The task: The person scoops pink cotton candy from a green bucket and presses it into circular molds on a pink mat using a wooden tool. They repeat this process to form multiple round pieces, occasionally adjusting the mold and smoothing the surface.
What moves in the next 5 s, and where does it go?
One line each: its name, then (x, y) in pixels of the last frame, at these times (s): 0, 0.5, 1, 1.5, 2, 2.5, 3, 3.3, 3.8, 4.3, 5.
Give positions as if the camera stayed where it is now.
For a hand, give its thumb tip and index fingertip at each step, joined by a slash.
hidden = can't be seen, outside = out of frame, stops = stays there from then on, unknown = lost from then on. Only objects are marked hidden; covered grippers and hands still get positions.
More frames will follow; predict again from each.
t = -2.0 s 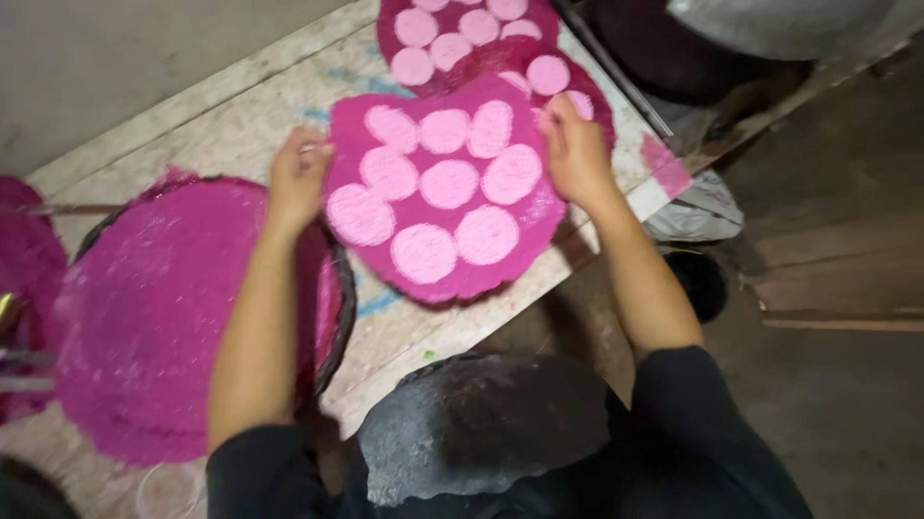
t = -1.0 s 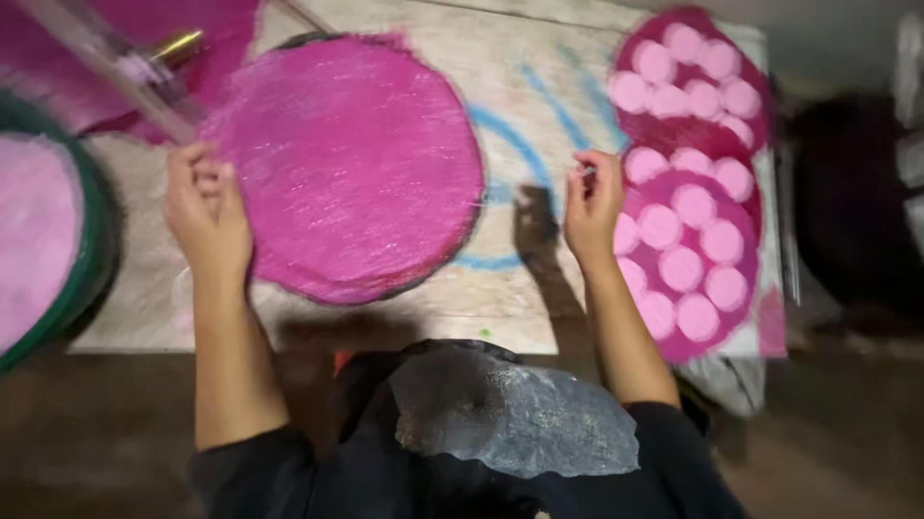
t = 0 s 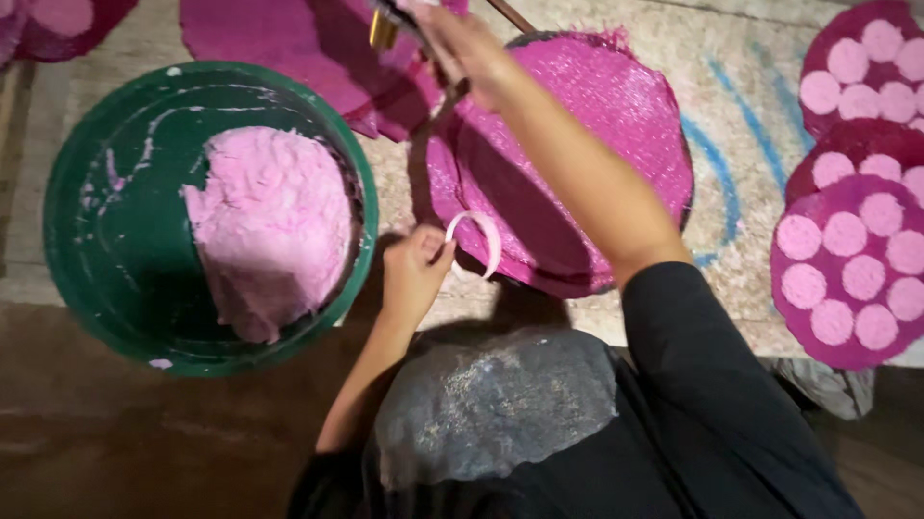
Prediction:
wooden press half with brass barrel: (404, 20) (572, 147) (507, 196) (517, 191) (506, 204) (519, 169) (575, 133) (624, 157) (649, 164) (652, 169) (538, 200)
wooden press half with plunger: (440, 40) (607, 113) (525, 167) (537, 163) (528, 179) (556, 152) (610, 118) (663, 148) (688, 160) (692, 164) (572, 186)
white plastic ring mold: (472, 245) (516, 207) (516, 207) (516, 207) (516, 207) (520, 202) (516, 203) (511, 199) (514, 200) (511, 198) hidden
left hand: (453, 246)/(445, 245) (503, 142)/(490, 116) (402, 119)/(424, 129) (426, 117)/(442, 132) (416, 130)/(430, 148) (486, 142)/(516, 152) (521, 203)/(491, 135) (519, 234)/(501, 156) (528, 217)/(537, 179) (521, 217)/(528, 187) (570, 322)/(532, 253)
right hand: outside/(395, 30) (662, 142)/(640, 198) (575, 166)/(597, 208) (580, 164)/(603, 188) (563, 174)/(581, 202) (604, 156)/(616, 187) (656, 149)/(632, 185) (696, 192)/(648, 216) (719, 206)/(663, 218) (722, 214)/(669, 224) (590, 213)/(572, 291)

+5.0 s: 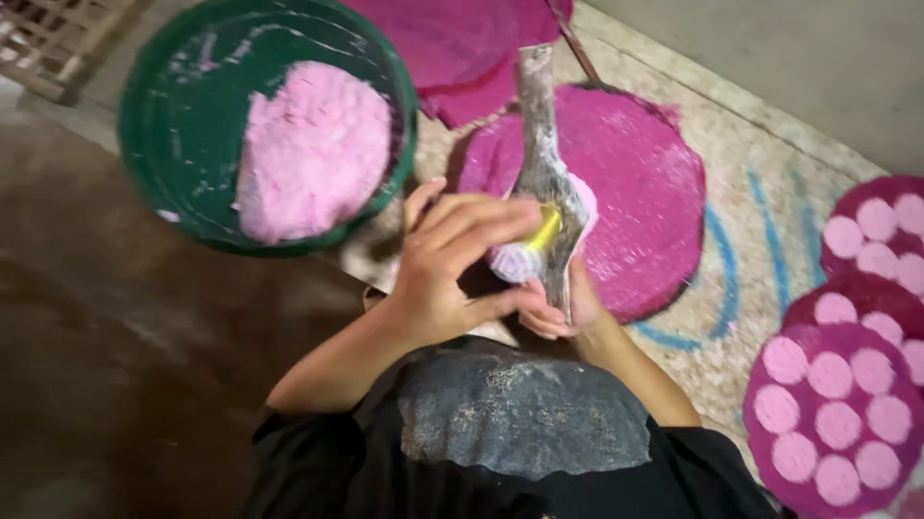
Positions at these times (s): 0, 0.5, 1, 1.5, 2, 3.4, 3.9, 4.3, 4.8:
wooden press half with brass barrel: (546, 213) (183, 275) outside (193, 168) (188, 168) (150, 128) (139, 121) (120, 106) (186, 134)
wooden press half with plunger: (580, 213) (237, 275) (229, 229) (290, 106) (287, 110) (128, 34) (116, 28) (121, 3) (221, 60)
flat wooden spatula stick: hidden hidden hidden hidden hidden hidden hidden (137, 88) (180, 78)
left hand: (527, 298)/(516, 214) (261, 263)/(287, 245) (9, 195)/(82, 172) (223, 202)/(234, 204) (218, 197)/(223, 202) (191, 127)/(165, 98) (187, 122)/(154, 86) (150, 101)/(102, 46) (208, 138)/(196, 92)
right hand: (587, 237)/(545, 301) (276, 262)/(290, 198) (270, 205)/(287, 164) (225, 126)/(193, 93) (237, 125)/(194, 154) (258, 98)/(274, 106) (293, 168)/(298, 182) (252, 102)/(241, 97) (198, 125)/(176, 104)

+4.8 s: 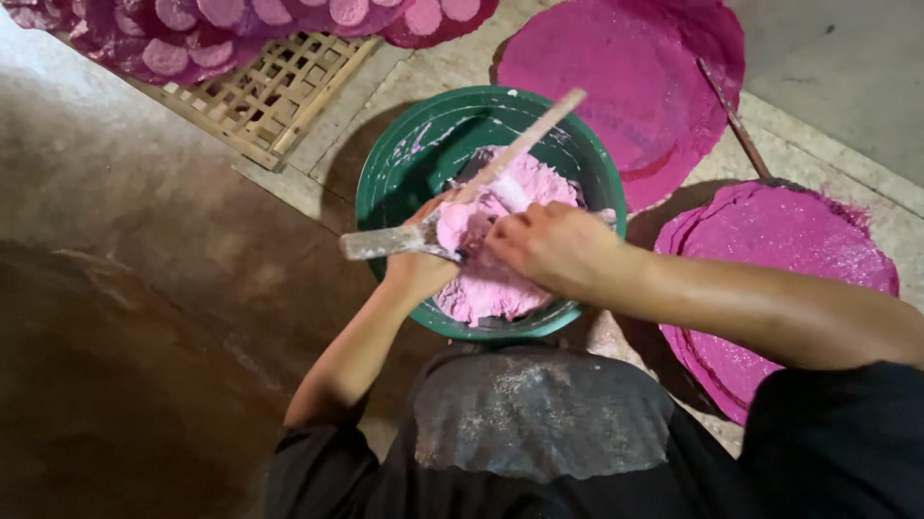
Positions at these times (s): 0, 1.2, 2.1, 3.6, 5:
wooden press half with brass barrel: (450, 231) (428, 202) (451, 233) (355, 193) (605, 336)
wooden press half with plunger: (494, 170) (465, 112) (491, 167) (428, 82) (835, 307)
flat wooden spatula stick: (549, 221) (509, 201) (548, 230) (499, 110) (505, 246)
left hand: (468, 234)/(466, 196) (432, 171)/(406, 127) (461, 238)/(452, 176) (385, 230)/(389, 177) (635, 381)/(652, 322)
right hand: (519, 246)/(503, 226) (550, 206)/(536, 202) (515, 248)/(523, 239) (567, 126)/(547, 98) (895, 330)/(893, 224)

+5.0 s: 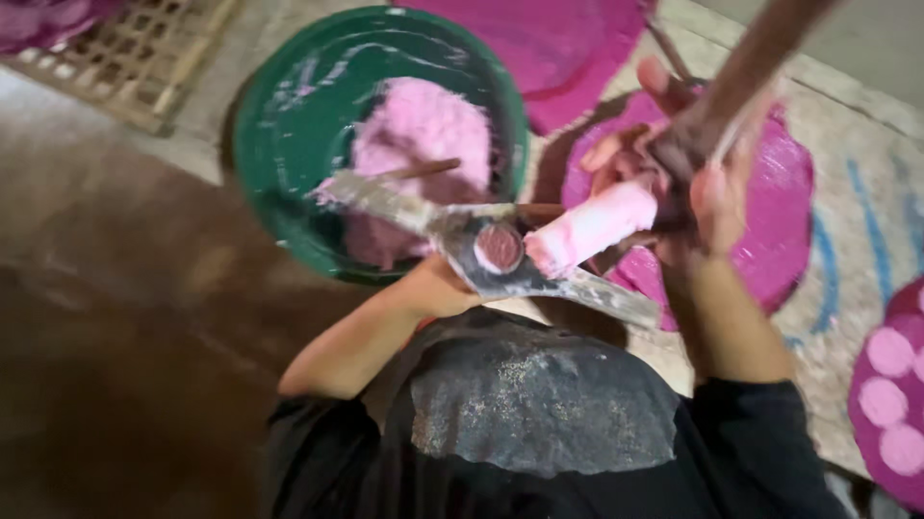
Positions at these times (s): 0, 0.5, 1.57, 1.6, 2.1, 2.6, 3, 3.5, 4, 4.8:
wooden press half with brass barrel: (495, 251) (643, 291) (666, 217) (668, 218) (663, 215) (737, 203) (785, 226) (821, 237) (814, 243) (751, 239)
wooden press half with plunger: (671, 173) (782, 317) (719, 198) (724, 197) (732, 195) (813, 223) (855, 263) (886, 284) (879, 291) (823, 266)
white plastic ring mold: (632, 222) (632, 222) (632, 222) (632, 222) (632, 222) (635, 222) (627, 226) (649, 164) (634, 197) (658, 221)
left hand: (527, 291)/(542, 230) (693, 327)/(691, 288) (613, 99)/(647, 100) (614, 100)/(648, 101) (597, 132)/(621, 157) (600, 240)/(619, 193) (625, 261)/(628, 181) (643, 169)/(620, 96) (580, 207)/(560, 171) (648, 198)/(649, 152)
right hand: (719, 184)/(719, 72) (767, 349)/(841, 307) (755, 230)/(710, 274) (757, 230)/(714, 278) (781, 230)/(719, 264) (834, 263)/(735, 245) (860, 308)/(760, 271) (889, 330)/(799, 297) (876, 340)/(785, 301) (835, 313)/(757, 267)

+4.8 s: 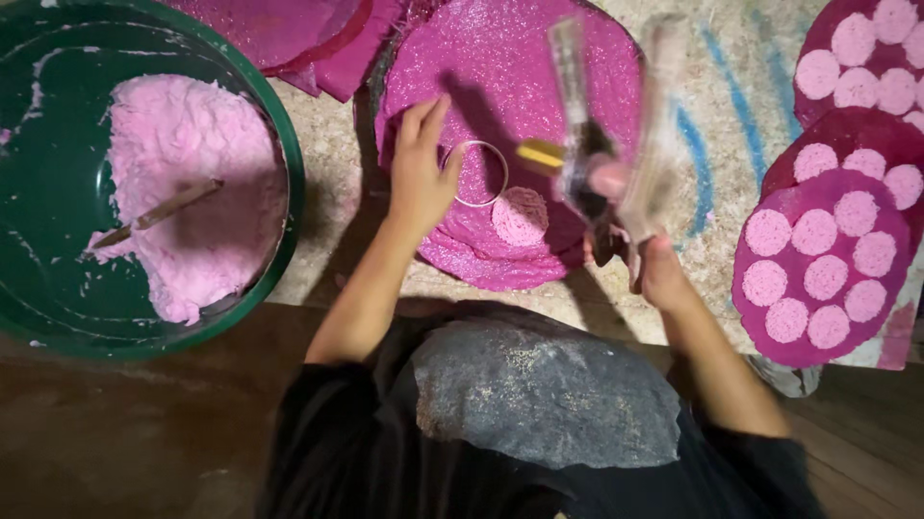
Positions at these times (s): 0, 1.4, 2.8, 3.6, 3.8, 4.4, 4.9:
wooden press half with brass barrel: (577, 166) (456, 153) (488, 115) (600, 120) (608, 120) (615, 120) (719, 116)
wooden press half with plunger: (650, 180) (490, 129) (537, 108) (654, 137) (661, 138) (666, 140) (694, 96)
white plastic ring mold: (474, 173) (471, 176) (474, 173) (486, 169) (491, 168) (438, 102) (398, 171)
left hand: (464, 145)/(445, 91) (333, 37)/(361, 48) (434, 179)/(418, 125) (490, 207)/(462, 128) (493, 206)/(467, 128) (452, 138)/(408, 56) (416, 197)/(357, 139)
right hand: (660, 235)/(596, 191) (529, 154)/(544, 183) (568, 146)/(545, 157) (670, 188)/(613, 177) (674, 192)/(619, 176) (678, 197)/(612, 184) (677, 131)/(716, 139)

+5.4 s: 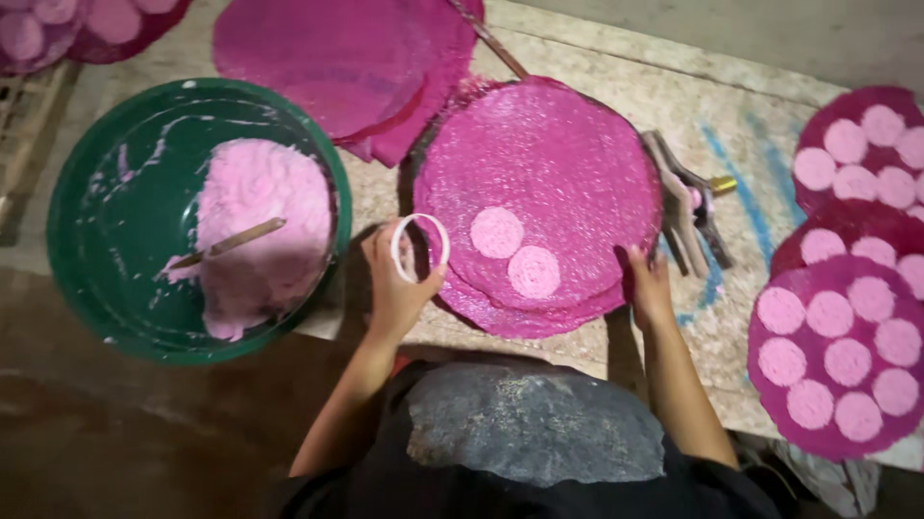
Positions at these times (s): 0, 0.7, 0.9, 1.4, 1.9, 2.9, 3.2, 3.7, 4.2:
round tray stacked with pink mesh mats: (537, 205) (428, 60) (399, 64) (405, 81) stops
white plastic ring mold: (420, 249) (426, 274) (436, 271) (524, 209) (514, 209) (531, 204) (533, 220) (524, 198) (545, 203)
left hand: (442, 266)/(404, 221) (455, 309)/(422, 232) (460, 306)/(431, 232) (527, 239)/(509, 164) (491, 218)/(472, 175) (533, 170)/(534, 186) (506, 156)/(515, 174) (516, 179)/(524, 196) (542, 195)/(549, 212)
right hand: (634, 238)/(648, 223) (503, 91)/(530, 70) (464, 93)/(469, 73) (532, 192)/(531, 180) (490, 206)/(495, 189) (542, 184)/(542, 172) (517, 196)/(536, 199) (534, 190)/(527, 180) (547, 188)/(545, 169)

